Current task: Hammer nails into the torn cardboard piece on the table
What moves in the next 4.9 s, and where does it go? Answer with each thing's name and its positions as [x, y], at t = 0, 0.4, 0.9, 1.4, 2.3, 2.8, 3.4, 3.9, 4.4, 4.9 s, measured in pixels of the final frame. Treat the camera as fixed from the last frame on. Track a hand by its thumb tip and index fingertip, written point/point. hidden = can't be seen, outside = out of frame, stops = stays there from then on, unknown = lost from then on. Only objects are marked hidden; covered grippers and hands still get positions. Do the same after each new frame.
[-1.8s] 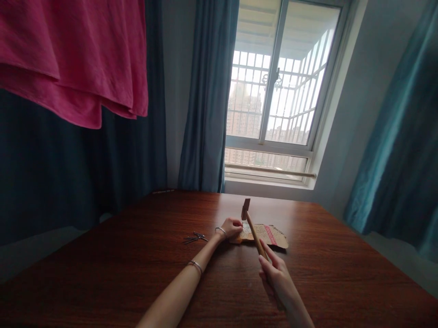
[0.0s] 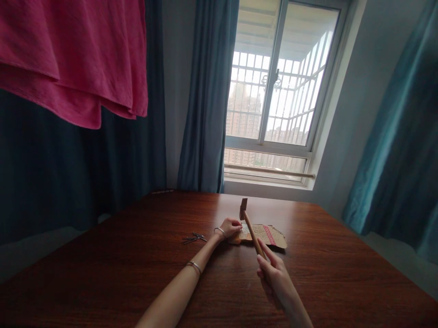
wooden-handled hammer: [253, 236] [253, 236] [253, 237] [284, 240] [298, 248] [299, 250] [298, 248] [301, 257] stops
left hand: [242, 227]/[242, 228] [243, 227]/[242, 228] [243, 227]/[242, 229] [240, 228]/[243, 227] [245, 243]/[244, 226] [244, 244]/[242, 228] [244, 237]/[241, 221] [196, 229]/[195, 231] [186, 241]/[186, 242] [190, 236]/[189, 238]
right hand: [259, 254]/[260, 241] [259, 253]/[260, 241] [260, 254]/[261, 241] [290, 261]/[289, 246] [305, 270]/[304, 261] [306, 270]/[307, 262] [294, 258]/[296, 242] [273, 269]/[266, 262] [274, 270]/[267, 269] [273, 269]/[267, 269]

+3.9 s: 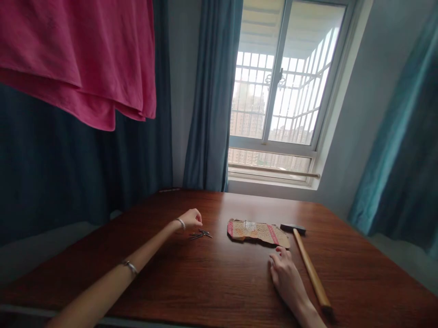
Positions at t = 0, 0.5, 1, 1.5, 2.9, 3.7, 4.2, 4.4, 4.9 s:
metal nail: hidden [196, 234] [197, 230] [239, 227] [248, 223] stops
left hand: [203, 225]/[201, 227] [193, 236]/[193, 238] [197, 232]/[196, 233] [240, 229]/[238, 231] [237, 204]/[242, 209] [250, 221]/[248, 213] [251, 223]/[249, 222] stops
right hand: [277, 265]/[270, 258] [278, 265]/[271, 265] [277, 265]/[270, 265] [246, 233]/[243, 235] [250, 220]/[247, 221] [249, 222]/[246, 224] [250, 225]/[246, 226] [250, 225]/[246, 226] [275, 219]/[274, 214]

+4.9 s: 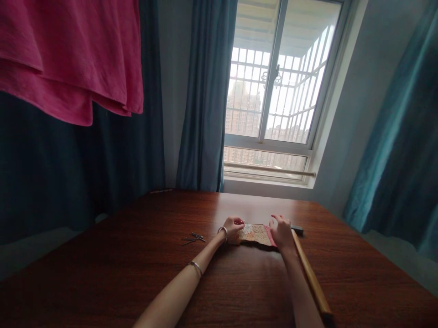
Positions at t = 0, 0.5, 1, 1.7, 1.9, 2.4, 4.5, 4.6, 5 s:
wooden-handled hammer: [303, 258] [303, 256] [300, 249] [262, 236] [259, 235] stops
right hand: [272, 221]/[271, 215] [302, 269]/[315, 268] [304, 265]/[306, 259] [272, 257]/[270, 245] [269, 256]/[267, 244] stops

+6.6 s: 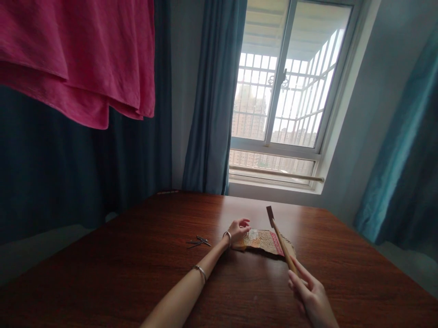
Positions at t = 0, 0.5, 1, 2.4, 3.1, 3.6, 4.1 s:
wooden-handled hammer: [282, 244] [317, 260] [315, 262] [313, 264] [314, 266] stops
metal nail: hidden hidden hidden hidden hidden [195, 240] [207, 244]
left hand: [250, 228]/[250, 223] [235, 218]/[238, 218] [232, 221]/[235, 220] [234, 222]/[237, 220] [209, 232]/[208, 235] [190, 245]/[191, 248] [205, 245]/[204, 248]
right hand: [289, 269]/[291, 256] [323, 281]/[326, 275] [323, 284]/[329, 279] [325, 294]/[327, 288] [331, 298]/[331, 285] [329, 299]/[330, 288] [304, 289]/[299, 280]

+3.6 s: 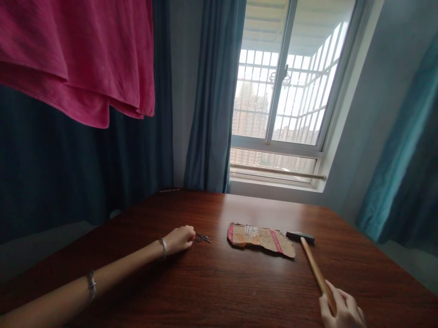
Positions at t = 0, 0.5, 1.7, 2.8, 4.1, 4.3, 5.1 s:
metal nail: [195, 237] [207, 240] [252, 223] [251, 228] stops
left hand: [191, 241]/[191, 244] [205, 242]/[204, 244] [236, 214]/[238, 209] [242, 223]/[247, 216] [252, 228]/[252, 227] stops
right hand: [327, 296]/[329, 285] [302, 285]/[297, 277] [254, 220]/[252, 221] [253, 227]/[251, 228] [253, 230]/[250, 231] [253, 230]/[251, 231] [321, 287]/[333, 282]

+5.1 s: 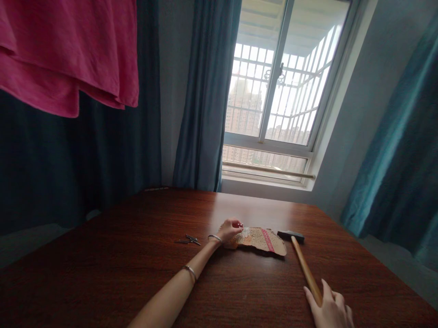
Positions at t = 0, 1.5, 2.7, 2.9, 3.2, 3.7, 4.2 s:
wooden-handled hammer: [305, 266] [260, 243] stops
right hand: [310, 287]/[321, 281] [271, 265]/[267, 253] stops

